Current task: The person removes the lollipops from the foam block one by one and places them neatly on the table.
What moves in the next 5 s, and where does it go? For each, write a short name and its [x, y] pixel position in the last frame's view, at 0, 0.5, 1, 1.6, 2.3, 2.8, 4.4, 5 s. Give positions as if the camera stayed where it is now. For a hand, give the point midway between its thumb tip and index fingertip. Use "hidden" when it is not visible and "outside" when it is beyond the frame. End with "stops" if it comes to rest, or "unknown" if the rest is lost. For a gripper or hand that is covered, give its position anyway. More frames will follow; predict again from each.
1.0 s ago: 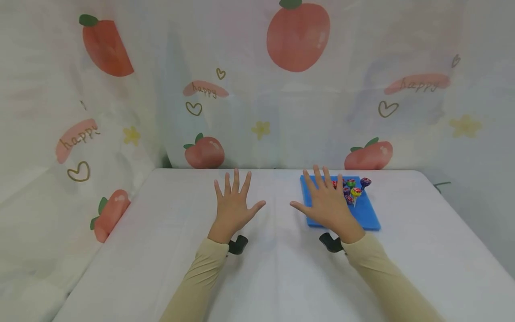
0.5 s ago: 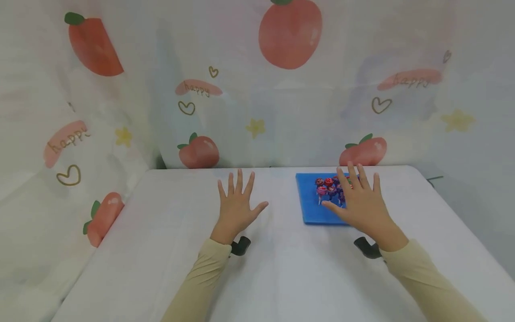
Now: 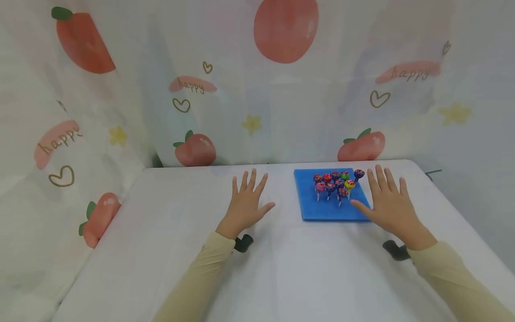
dark purple lollipop: [317, 179] [317, 179] [317, 179] [318, 179] [316, 172] [306, 163] [272, 187] [272, 187]
left hand: [280, 189] [292, 185] [308, 176] [326, 179] [325, 172] [315, 161] [282, 183] [282, 184]
right hand: [369, 188] [365, 199] unknown

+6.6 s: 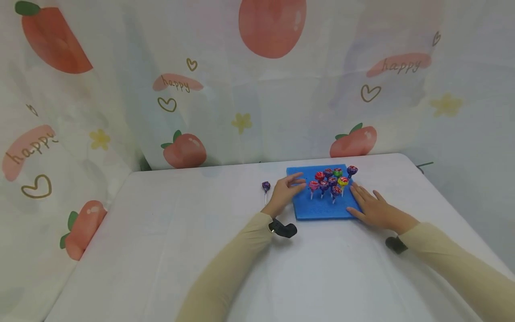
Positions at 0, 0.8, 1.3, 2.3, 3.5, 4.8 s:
pink lollipop: [314, 186] [313, 185] [308, 178] [261, 178] [252, 186] [252, 188]
left hand: [313, 178] [325, 185] [321, 177] [274, 177] [264, 182] [263, 184]

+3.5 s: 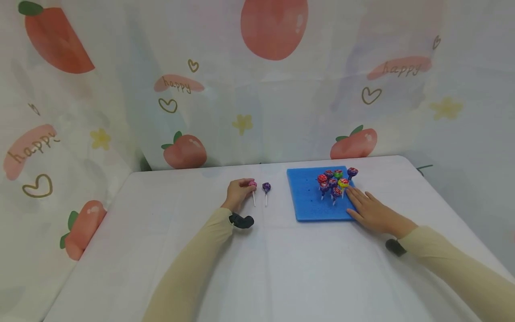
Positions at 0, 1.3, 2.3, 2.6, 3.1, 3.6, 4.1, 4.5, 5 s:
left hand: [265, 183] [264, 185] [256, 175] [261, 168] [296, 168] [322, 178] [330, 180] [332, 181] [334, 180]

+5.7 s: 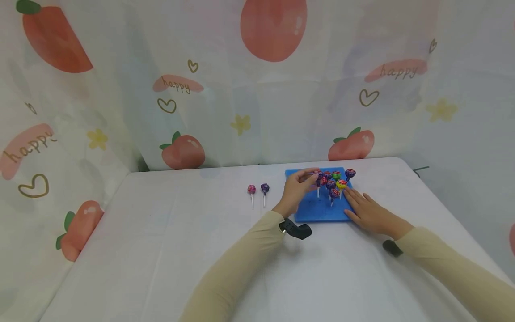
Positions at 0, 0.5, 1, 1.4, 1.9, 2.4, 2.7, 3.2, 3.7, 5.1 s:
purple lollipop: [318, 175] [290, 175] [253, 180] [241, 183] [236, 189] [239, 190] [239, 190] [239, 191] [238, 191] hidden
left hand: [326, 172] [298, 172] [262, 176] [249, 178] [244, 185] [248, 185] [249, 185] [247, 186] [247, 186] [271, 164]

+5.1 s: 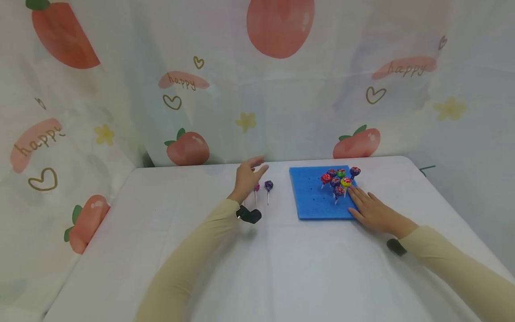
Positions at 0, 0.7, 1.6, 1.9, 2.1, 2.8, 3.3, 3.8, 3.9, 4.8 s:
red lollipop: [326, 179] [326, 179] [324, 174] [318, 169] [308, 167] [240, 177] [225, 187] stops
left hand: [276, 161] [329, 179] [333, 179] [329, 175] [318, 174] [252, 184] [236, 193] [236, 195] [237, 195] [246, 179]

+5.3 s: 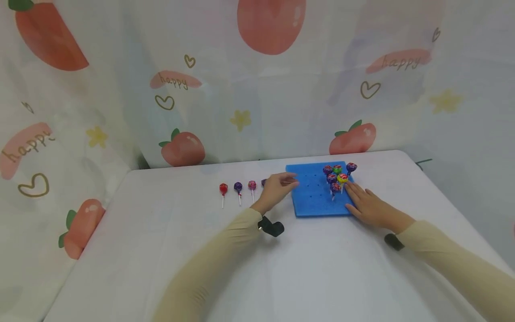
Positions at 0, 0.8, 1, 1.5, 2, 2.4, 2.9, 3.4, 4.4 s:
purple lollipop with red logo: [336, 187] [336, 187] [335, 188] [335, 189] [332, 187] [320, 182] [286, 175] [242, 176] [206, 189]
left hand: [307, 179] [344, 193] [345, 193] [345, 194] [343, 193] [334, 189] [300, 185] [257, 185] [217, 196]

